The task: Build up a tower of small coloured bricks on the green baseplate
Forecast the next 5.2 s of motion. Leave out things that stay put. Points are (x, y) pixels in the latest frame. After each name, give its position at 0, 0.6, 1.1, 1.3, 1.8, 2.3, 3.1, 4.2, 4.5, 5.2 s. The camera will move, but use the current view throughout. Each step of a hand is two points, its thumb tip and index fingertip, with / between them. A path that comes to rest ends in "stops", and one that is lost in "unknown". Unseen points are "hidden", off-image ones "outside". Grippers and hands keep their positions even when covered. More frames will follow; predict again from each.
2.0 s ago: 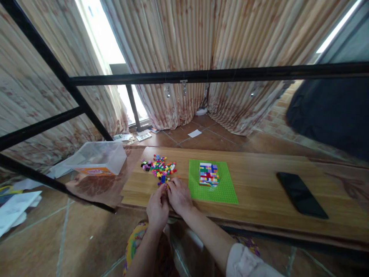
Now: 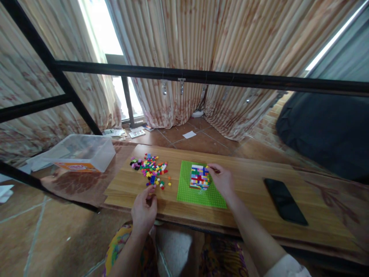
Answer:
small white brick: (163, 167) (163, 167) (163, 167) (163, 167) (163, 167) (163, 167) (163, 167) (167, 172) (167, 174) (161, 181)
right hand: (208, 168)/(206, 167) (206, 168)/(203, 167) (205, 168)/(203, 167) (205, 169)/(203, 168) (204, 169)/(202, 168) (205, 169)/(202, 169) (210, 166)/(207, 164) (168, 173)/(167, 172) (172, 176)/(168, 173) (163, 181)/(163, 181)

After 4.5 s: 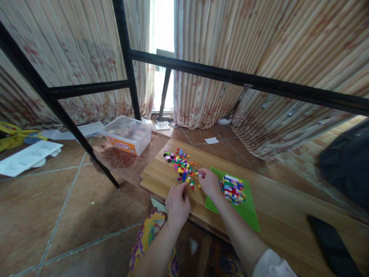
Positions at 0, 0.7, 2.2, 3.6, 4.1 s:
small white brick: (197, 174) (192, 179) (245, 189) (244, 182) (244, 182)
right hand: (202, 177)/(197, 173) (194, 179)/(193, 179) (246, 190)/(241, 189) (243, 186)/(241, 182) (243, 187)/(241, 185)

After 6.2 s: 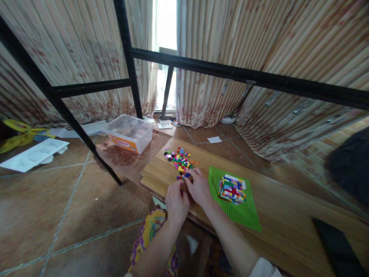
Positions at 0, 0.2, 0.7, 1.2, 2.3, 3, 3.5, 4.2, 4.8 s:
blue brick: (187, 175) (197, 177) (219, 192) (237, 208) (233, 179) (232, 182) (222, 176) (224, 177) (227, 181)
left hand: (182, 192)/(185, 183) (182, 192)/(185, 184) (186, 192)/(186, 184) (235, 213)/(244, 209) (235, 182)/(232, 178) (235, 185)/(230, 176) (224, 177)/(222, 173) (227, 178)/(225, 178) (227, 175)/(226, 172)
right hand: (187, 178)/(184, 173) (200, 176)/(195, 175) (225, 192)/(220, 186) (245, 210)/(238, 203) (272, 211)/(263, 207) stops

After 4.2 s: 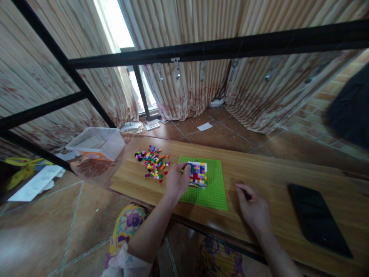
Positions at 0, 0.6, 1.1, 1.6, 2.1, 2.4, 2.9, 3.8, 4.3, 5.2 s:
small dark brick: hidden hidden hidden hidden hidden hidden hidden (166, 174) (194, 163) (195, 164)
left hand: (189, 166)/(190, 166) (191, 163)/(192, 160) (194, 164)/(194, 162) (193, 164)/(194, 161) (150, 180)/(153, 176) (149, 175)/(152, 168) (154, 174)/(159, 170) (168, 176)/(169, 171) (192, 164)/(197, 162) (193, 164)/(196, 165)

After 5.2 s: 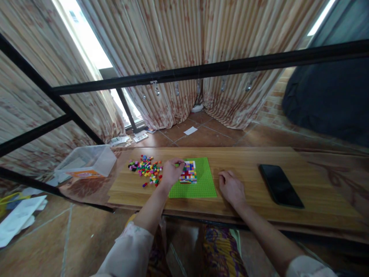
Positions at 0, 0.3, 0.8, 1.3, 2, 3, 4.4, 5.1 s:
small green brick: hidden hidden hidden hidden hidden hidden (176, 169) (186, 158)
left hand: (183, 164)/(186, 165) (184, 163)/(185, 162) (184, 164)/(184, 162) (182, 164)/(183, 160) (159, 181)/(159, 176) (144, 179)/(149, 177) (174, 172)/(177, 169) (186, 163)/(189, 164)

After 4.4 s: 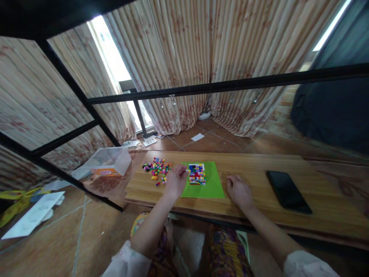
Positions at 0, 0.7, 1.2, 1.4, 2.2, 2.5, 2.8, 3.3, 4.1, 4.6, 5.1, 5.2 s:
small green brick: (187, 170) (196, 161) (195, 163) (194, 163) (191, 167) (191, 167) hidden hidden hidden hidden hidden hidden
small purple brick: (201, 168) (201, 168) (201, 168) (201, 168) (201, 168) (201, 168) hidden hidden hidden (199, 167) (204, 161) (206, 162)
left hand: (186, 172)/(189, 170) (197, 165)/(199, 166) (196, 165)/(198, 167) (196, 166)/(198, 169) (174, 180)/(176, 172) (192, 171)/(191, 158) (197, 169)/(198, 159) (197, 168)/(201, 165) (199, 169)/(200, 160) stops
right hand: (229, 181)/(227, 180) (230, 179)/(226, 179) (230, 180)/(226, 180) (230, 181)/(226, 180) (230, 182)/(228, 181) (218, 170)/(216, 169) (197, 164)/(196, 166) (198, 165)/(197, 167) (197, 165)/(197, 168) (198, 165)/(198, 169) (204, 161)/(204, 163) (205, 162)/(206, 164)

